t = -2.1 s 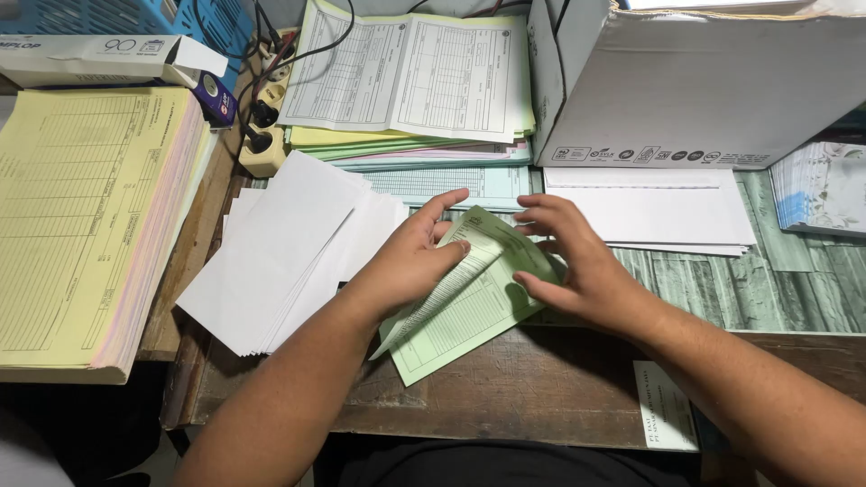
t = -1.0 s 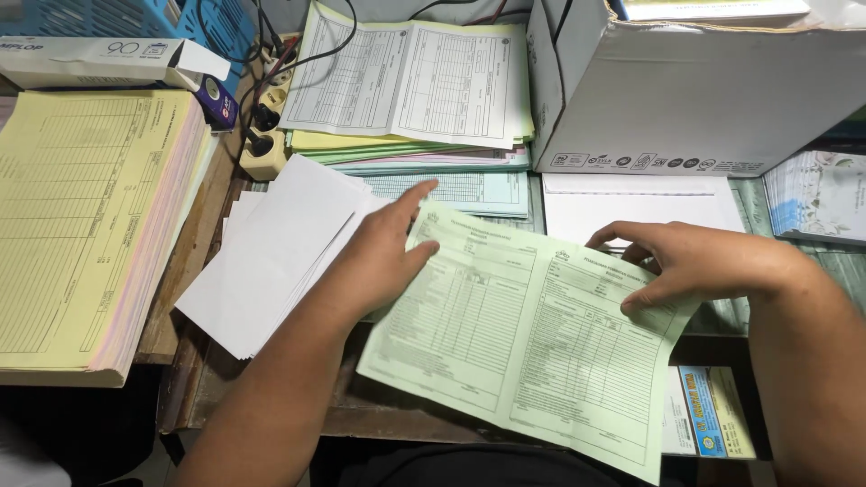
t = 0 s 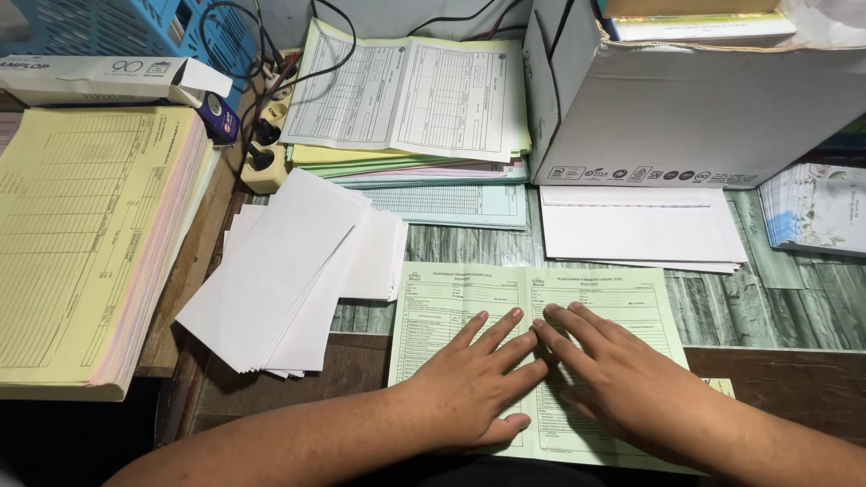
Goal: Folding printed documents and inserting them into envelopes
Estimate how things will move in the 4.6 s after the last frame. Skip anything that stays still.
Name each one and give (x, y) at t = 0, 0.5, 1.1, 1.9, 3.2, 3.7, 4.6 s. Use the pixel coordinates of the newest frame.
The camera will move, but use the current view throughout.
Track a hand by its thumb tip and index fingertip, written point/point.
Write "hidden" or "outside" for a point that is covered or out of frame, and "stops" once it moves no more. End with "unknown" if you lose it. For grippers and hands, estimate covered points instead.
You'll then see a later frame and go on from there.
green printed form: (533, 365) (528, 359) (537, 361) (544, 359) (476, 173) (413, 109) (406, 92)
left hand: (527, 423)/(545, 362) (512, 426)/(513, 317) (516, 404)/(528, 308) (511, 446)/(496, 319) (319, 160)/(346, 125) (273, 180)/(312, 143) (339, 219)/(304, 181)
right hand: (563, 392)/(539, 326) (579, 433)/(581, 333) (553, 397)/(559, 306) (600, 410)/(589, 331) (630, 105)/(616, 88) (531, 142)/(525, 129) (458, 169)/(442, 128)

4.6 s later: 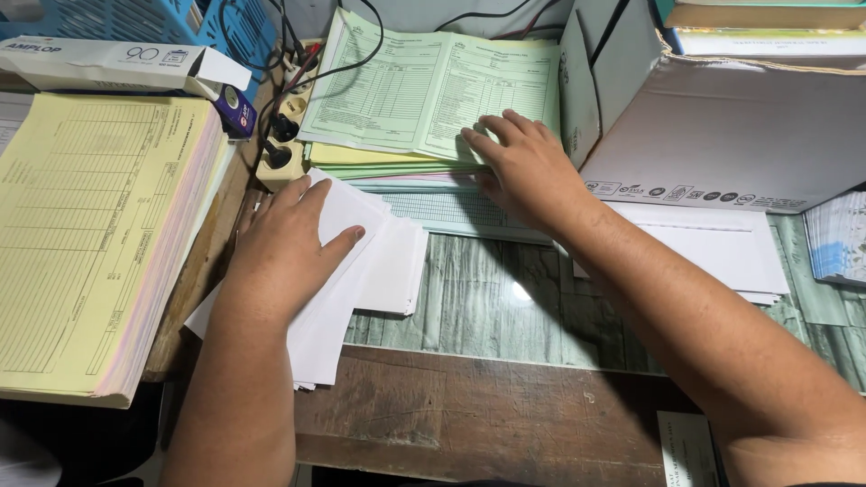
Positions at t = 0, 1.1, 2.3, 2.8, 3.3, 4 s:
white envelope: (318, 271) (296, 268) (525, 265) (549, 300) (536, 276) (542, 285)
left hand: (358, 231)/(321, 189) (334, 248)/(315, 189) (479, 264)/(499, 236) (559, 305)/(556, 327) (498, 259)/(499, 296) (523, 254)/(511, 291)
right hand: (483, 180)/(469, 136) (513, 263)/(498, 231) (568, 328)/(591, 238) (573, 323)/(564, 264) (588, 300)/(578, 276) (572, 313)/(578, 283)

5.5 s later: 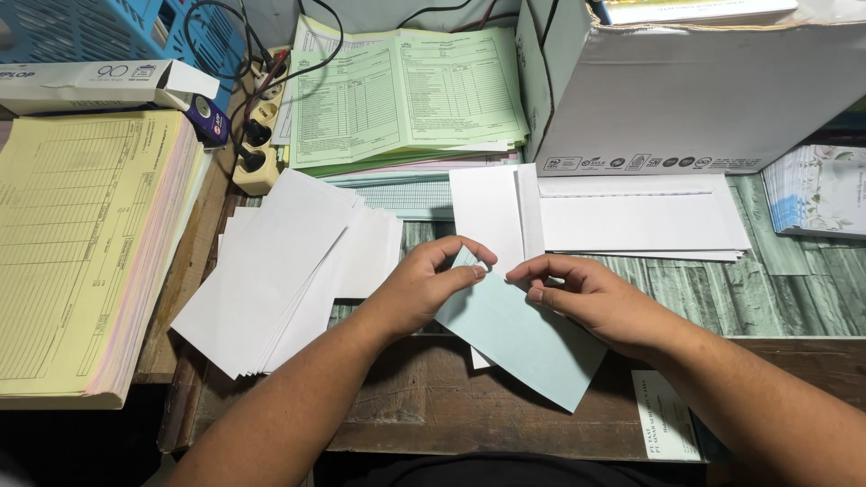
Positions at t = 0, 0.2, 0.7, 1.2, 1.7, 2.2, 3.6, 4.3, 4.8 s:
white envelope: (495, 237) (495, 237) (521, 249) (651, 227) (633, 214) (641, 216) stops
light blue grid form: (522, 331) (522, 331) (524, 328) (515, 339) (522, 335) (534, 316) (531, 193) (522, 224) (535, 225)
left hand: (485, 267)/(496, 258) (472, 274)/(498, 258) (480, 259)/(505, 265) (473, 248)/(498, 270) (479, 249)/(501, 260) (488, 279)/(492, 233) (428, 208)/(435, 199) (456, 239)/(423, 246) (430, 241)/(444, 265)
right hand: (527, 294)/(507, 280) (530, 289)/(516, 271) (559, 260)/(546, 250) (642, 196)/(620, 177) (602, 280)/(577, 210) (555, 300)/(533, 273) (636, 187)/(662, 184) (604, 201)/(612, 196) (654, 188)/(657, 147)

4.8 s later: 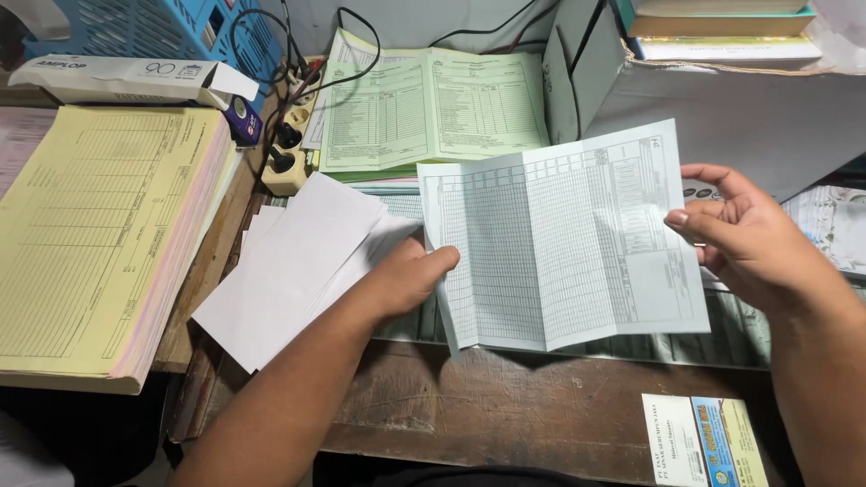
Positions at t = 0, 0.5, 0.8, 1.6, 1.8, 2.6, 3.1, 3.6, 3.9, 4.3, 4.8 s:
light blue grid form: (558, 243) (535, 367) (540, 369) (546, 367) (556, 371) (543, 372) (549, 375) (549, 374) (548, 378) (541, 370) (534, 368)
left hand: (456, 252)/(467, 276) (374, 336)/(411, 235) (523, 433)/(565, 373) (540, 436)/(567, 359) (513, 430)/(549, 348) (517, 396)/(537, 320) (536, 414)/(540, 314) (507, 387)/(479, 307) (519, 450)/(522, 357) (488, 479)/(466, 342) (480, 478)/(470, 354)
right hand: (675, 216)/(679, 177) (651, 371)/(657, 262) (653, 374)/(620, 289) (601, 377)/(574, 345) (636, 386)/(587, 349) (544, 364)/(527, 300) (551, 387)/(552, 299) (624, 383)/(624, 323) (604, 425)/(599, 346) (598, 431)/(624, 334) (623, 484)/(584, 397)

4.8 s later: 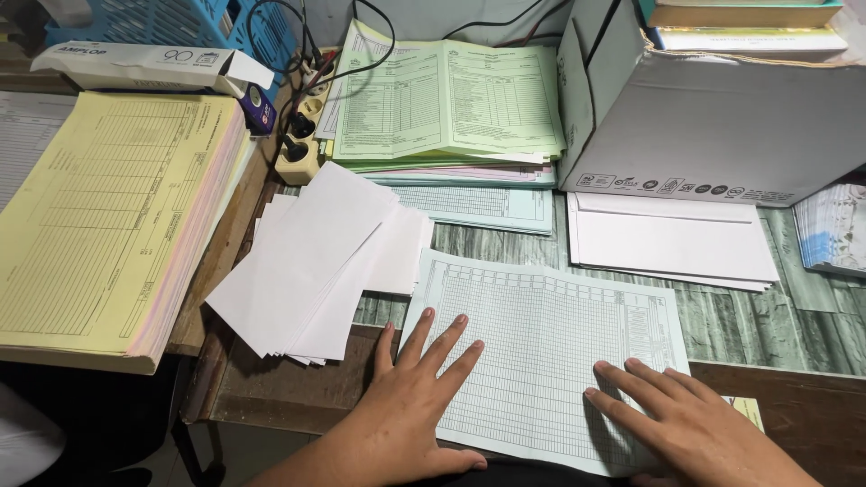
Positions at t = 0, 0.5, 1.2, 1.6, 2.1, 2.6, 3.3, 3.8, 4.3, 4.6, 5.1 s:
light blue grid form: (544, 360) (546, 355) (535, 117) (457, 125) (449, 126) (439, 109) (439, 101) stops
white envelope: (300, 257) (300, 257) (300, 257) (300, 257) (300, 257) (300, 257) (316, 206) (440, 132) (518, 179) (531, 173) (527, 183)
left hand: (486, 469)/(480, 344) (440, 462)/(470, 390) (315, 132)/(360, 105) (340, 192)/(376, 169) (355, 183)/(366, 171) (375, 175)/(368, 164) (368, 236)/(317, 163) (439, 188)/(430, 233) (498, 201)/(523, 206) (526, 249)/(525, 192) (491, 223)/(459, 164)
right hand: (629, 481)/(592, 392) (661, 434)/(606, 375) (712, 81)/(703, 71) (575, 181)/(548, 162) (493, 214)/(470, 180) (453, 175)/(435, 148) (465, 232)/(445, 197) (526, 377)/(485, 326) (540, 298)/(541, 219) (531, 293)/(540, 204) (555, 270)/(538, 212)

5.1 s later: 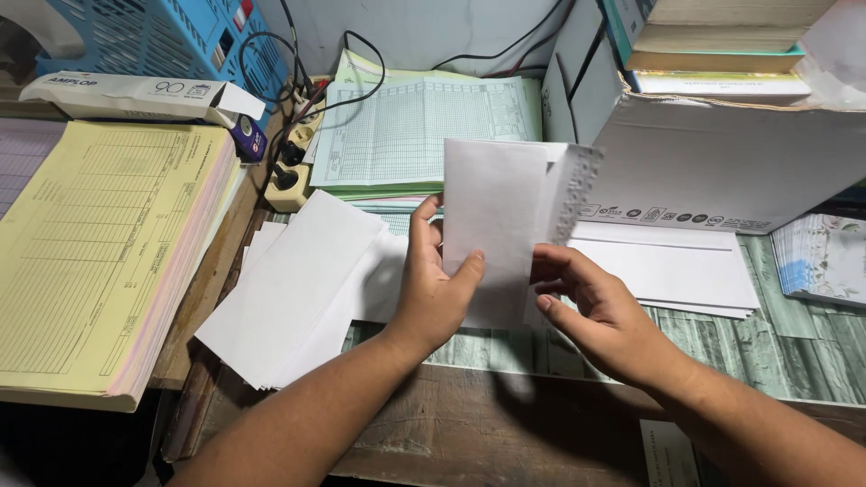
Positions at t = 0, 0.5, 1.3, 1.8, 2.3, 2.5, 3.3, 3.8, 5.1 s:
white envelope: (507, 230) (525, 271) (497, 259) (506, 262) (535, 240) (573, 217) (644, 270) (640, 260) (676, 267)
folded white sheet: hidden hidden (584, 242) (549, 307) (565, 339) (578, 323) (569, 393) (578, 365) (560, 268)
left hand: (477, 256)/(445, 198) (520, 315)/(468, 196) (513, 276)/(449, 212) (480, 240)/(511, 260) (512, 304)/(512, 296) (507, 303)/(508, 306) (503, 327)/(504, 328) (504, 321)/(502, 322) (517, 280)/(501, 260)
right hand: (540, 303)/(523, 245) (545, 301)/(538, 270) (619, 245)/(630, 223) (547, 282)/(523, 266) (566, 269)/(542, 234) (620, 259)/(591, 227) (633, 243)/(627, 206) (636, 297)/(631, 268) (558, 255)/(559, 246)

